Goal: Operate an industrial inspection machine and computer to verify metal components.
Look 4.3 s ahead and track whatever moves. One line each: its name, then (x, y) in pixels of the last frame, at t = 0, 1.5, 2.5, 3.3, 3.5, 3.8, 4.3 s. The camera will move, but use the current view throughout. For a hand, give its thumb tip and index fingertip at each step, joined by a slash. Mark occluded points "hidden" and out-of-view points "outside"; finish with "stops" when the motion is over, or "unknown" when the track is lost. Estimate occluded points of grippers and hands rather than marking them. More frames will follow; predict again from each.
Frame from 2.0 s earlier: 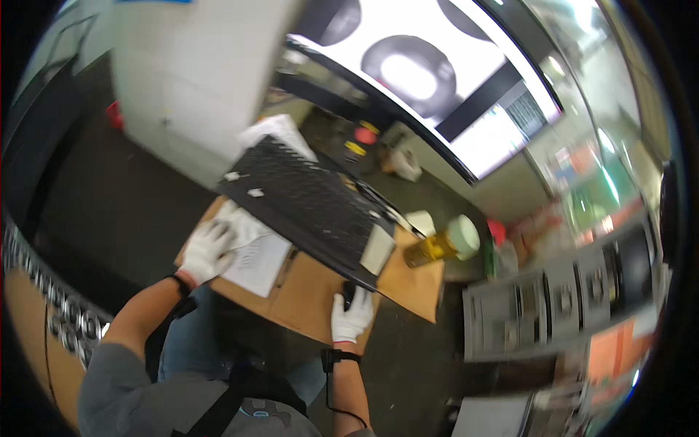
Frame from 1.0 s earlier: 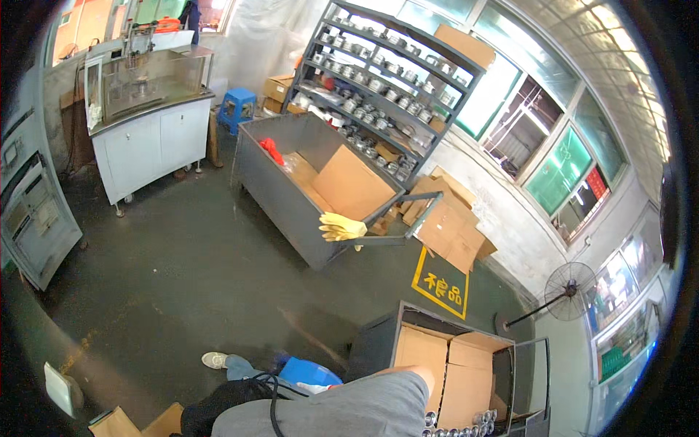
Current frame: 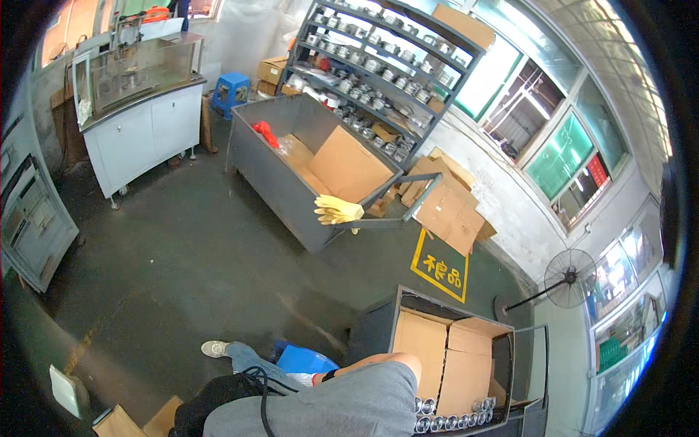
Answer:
left hand: (188, 430)/(176, 427) outside stops
right hand: (283, 376)/(288, 383) (187, 436)/outside outside stops

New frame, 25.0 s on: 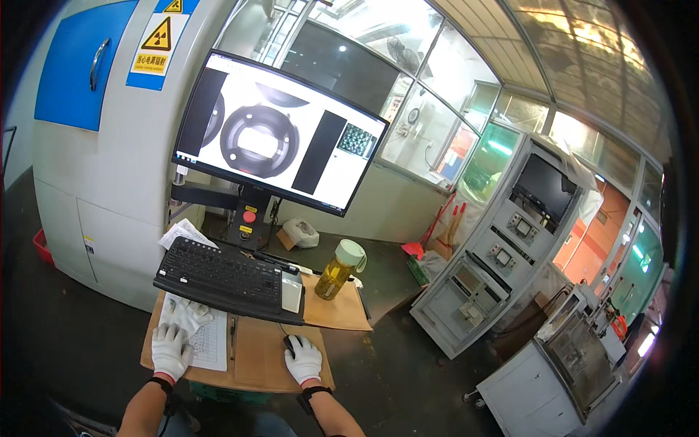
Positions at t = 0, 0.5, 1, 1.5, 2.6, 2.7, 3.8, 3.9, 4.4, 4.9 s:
left hand: (188, 349)/(183, 335) (187, 346)/(182, 330) (133, 355)/(105, 320) unknown

